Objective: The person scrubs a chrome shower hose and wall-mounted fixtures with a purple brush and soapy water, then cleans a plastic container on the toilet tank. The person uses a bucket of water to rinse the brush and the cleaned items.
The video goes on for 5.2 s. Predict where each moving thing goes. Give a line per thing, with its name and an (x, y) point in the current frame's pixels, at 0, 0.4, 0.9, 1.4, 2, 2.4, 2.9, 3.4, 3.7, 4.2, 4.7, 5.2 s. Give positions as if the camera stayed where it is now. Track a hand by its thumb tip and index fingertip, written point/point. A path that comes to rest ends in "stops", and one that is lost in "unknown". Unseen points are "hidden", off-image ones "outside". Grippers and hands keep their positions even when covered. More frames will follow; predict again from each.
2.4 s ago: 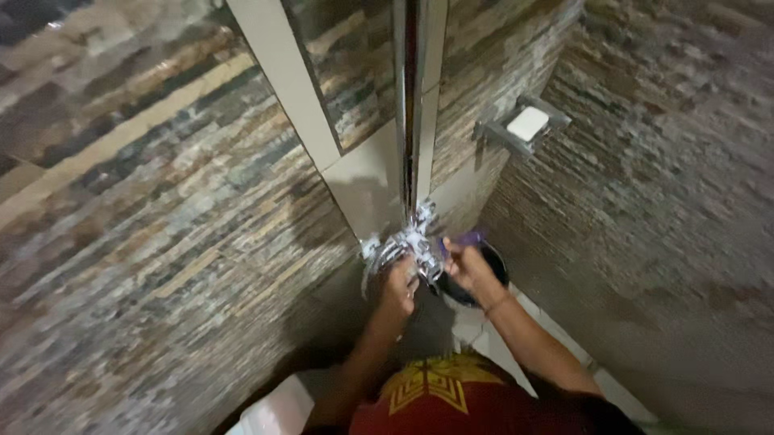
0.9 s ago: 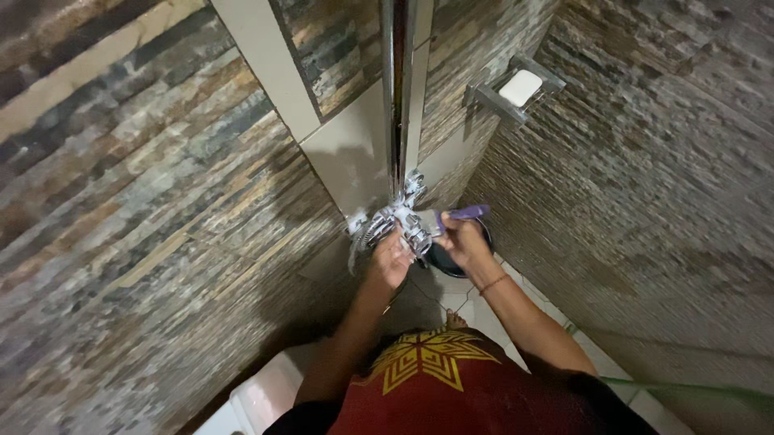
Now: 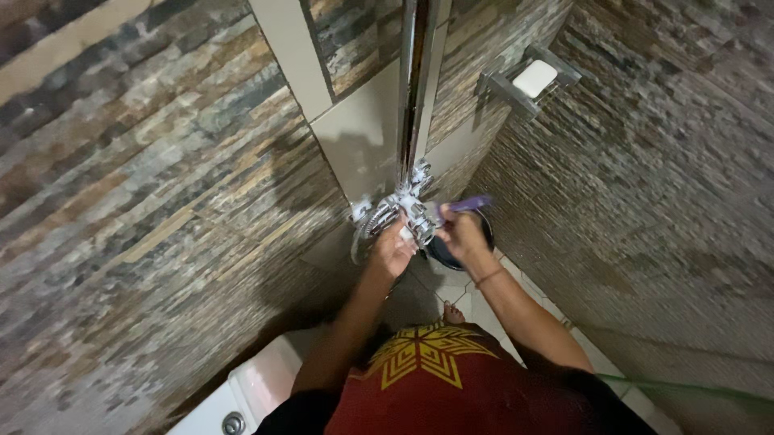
purple-handled brush: (450, 209) (450, 207) (451, 206) (449, 207) (475, 213) (461, 239) (428, 270) (473, 215) (471, 163) (458, 157) (465, 209) (453, 201)
right hand: (444, 205)/(443, 208) (444, 203)/(442, 205) (453, 201)/(446, 204) (442, 201)/(441, 206) (474, 208)/(475, 210) (462, 233)/(467, 232) (431, 280)/(418, 258) (464, 214)/(469, 209) (463, 160)/(470, 155) (444, 162)/(450, 155) (461, 205)/(465, 202) (448, 194)/(446, 195)

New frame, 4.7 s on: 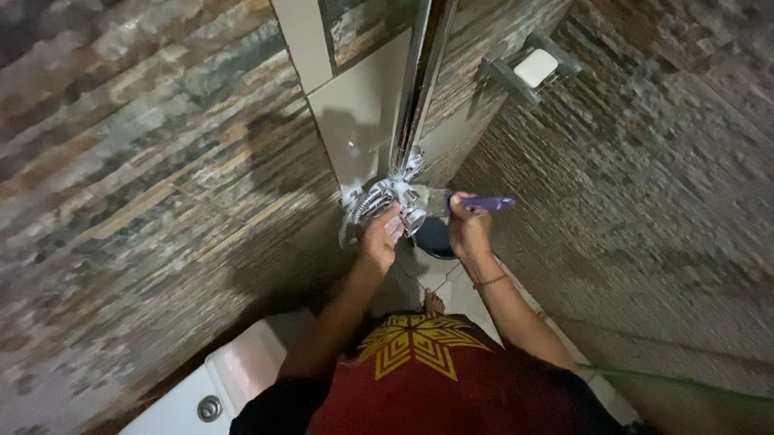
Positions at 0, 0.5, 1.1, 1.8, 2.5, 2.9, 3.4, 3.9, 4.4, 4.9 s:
purple-handled brush: (457, 203) (446, 194) (453, 256) (460, 223) (466, 201) (465, 186) (444, 152) (449, 163) (632, 143) (644, 172)
white soap bar: (535, 68) (535, 68) (535, 68) (535, 68) (535, 68) (535, 68) (535, 68) (535, 68) (553, 54) hidden
left hand: (395, 207)/(396, 202) (400, 206)/(401, 206) (394, 235)/(415, 202) (401, 209)/(412, 205) (399, 202)/(417, 205) (392, 205)/(402, 200) (391, 208)/(386, 211) (410, 223)/(404, 229) (541, 70)/(537, 60) (529, 64)/(534, 59)
right hand: (453, 199)/(457, 196) (441, 188)/(439, 188) (445, 259)/(453, 254) (458, 219)/(463, 224) (465, 198)/(467, 193) (458, 188)/(465, 182) (442, 155)/(446, 147) (445, 171)/(449, 165) (615, 140)/(625, 135) (632, 168)/(640, 165)

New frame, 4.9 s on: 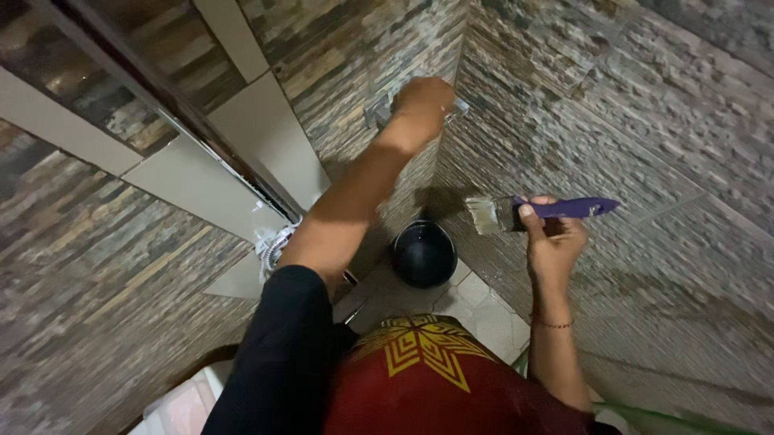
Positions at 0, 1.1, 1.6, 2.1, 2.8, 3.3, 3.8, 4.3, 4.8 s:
purple-handled brush: (537, 210) (463, 90) hidden hidden (457, 64) (420, 110) (440, 102) (418, 170) (446, 91)
white soap bar: hidden (185, 331) outside outside outside stops
clear plastic container: (184, 408) (184, 408) (184, 408) (184, 408) (184, 408) (209, 418) (289, 339) (390, 197) (370, 183)
left hand: (430, 107)/(437, 101) (207, 330)/(226, 326) (137, 419)/(105, 417) outside (223, 433)/(212, 431) outside (253, 370)/(256, 361) (341, 206)/(349, 207) (332, 206)/(338, 212)
right hand: (524, 207)/(534, 203) (461, 83)/(492, 65) unknown

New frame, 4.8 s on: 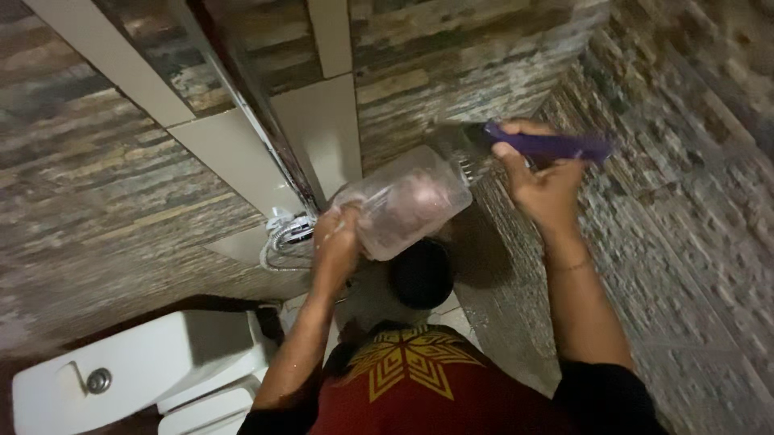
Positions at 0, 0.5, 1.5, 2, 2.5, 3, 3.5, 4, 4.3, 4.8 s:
purple-handled brush: (520, 144) (479, 148) (462, 151) (491, 120) (491, 139) (532, 125) (501, 146) (517, 143) (519, 136) (519, 104)
clear plastic container: (402, 203) (398, 213) (401, 203) (410, 211) (398, 218) (403, 218) (410, 223) stops
left hand: (355, 208)/(358, 214) (361, 235)/(357, 223) (375, 240)/(368, 217) (373, 249)/(371, 224) (355, 221)/(345, 220) (356, 219)/(353, 224) (367, 229)/(360, 230) (373, 248)/(373, 237) (374, 254)/(372, 241) (370, 252)/(374, 229)
right hand: (493, 148)/(499, 136) (477, 145)/(475, 133) (471, 152)/(456, 140) (475, 134)/(479, 125) (474, 147)/(478, 141) (496, 147)/(499, 139) (483, 155)/(483, 157) (504, 144)/(513, 144) (502, 142)/(516, 144) (506, 118)/(515, 108)

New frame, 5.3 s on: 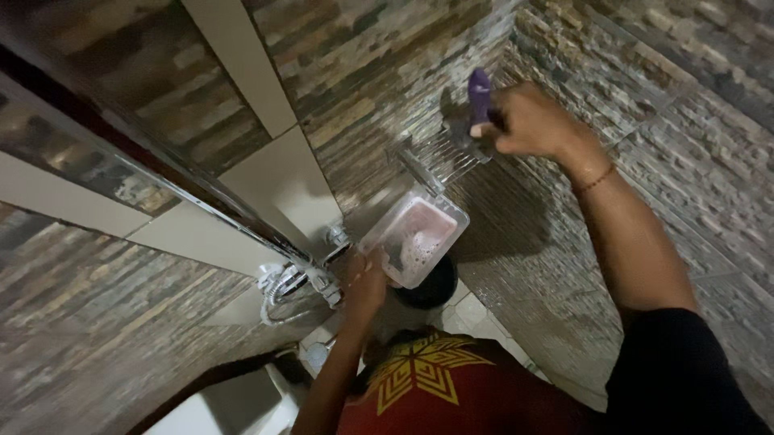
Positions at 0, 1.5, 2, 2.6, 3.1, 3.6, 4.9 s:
purple-handled brush: (480, 109) (455, 100) (507, 103) (496, 103) (488, 115) (529, 125) (483, 136)
left hand: (381, 264)/(378, 248) (381, 255)/(377, 236) (382, 262)/(377, 240) (382, 257)/(376, 254) (381, 253)/(378, 253) (383, 252)/(376, 246) (382, 227)/(376, 221)
right hand: (472, 131)/(485, 123) (453, 119)/(480, 115) (500, 116)/(504, 104) (483, 117)/(480, 104) (485, 131)/(478, 112) (517, 131)/(520, 119) (469, 151)/(488, 152)

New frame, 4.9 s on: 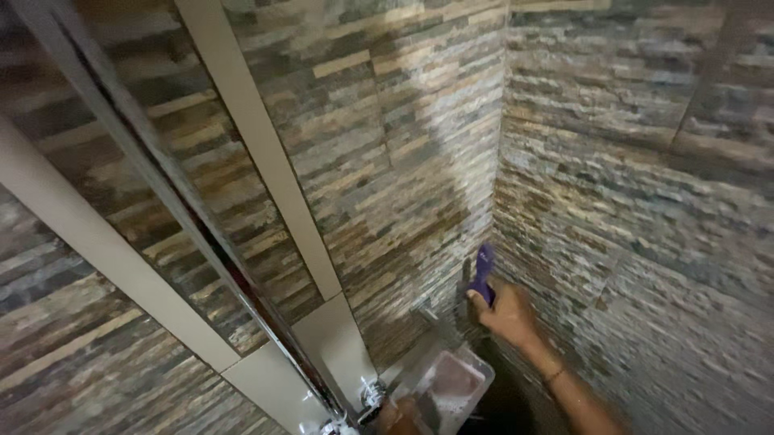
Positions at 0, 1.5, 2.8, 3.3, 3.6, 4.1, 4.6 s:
purple-handled brush: (480, 283) (435, 279) (443, 289) (452, 271) (447, 284) (438, 296) (451, 288)
clear plastic container: (445, 384) (445, 384) (436, 372) (435, 365) (445, 371) (435, 362) (438, 361)
left hand: (410, 376)/(404, 371) (413, 401)/(418, 413) (407, 402)/(407, 398) (401, 409)/(403, 410) (409, 379)/(413, 385) (406, 389)/(412, 381) (403, 380)/(406, 379)
right hand: (472, 295)/(488, 295) (429, 292)/(422, 284) (436, 301)/(433, 291) (452, 279)/(458, 277) (439, 290)/(437, 280) (433, 308)/(432, 298) (449, 293)/(447, 285)

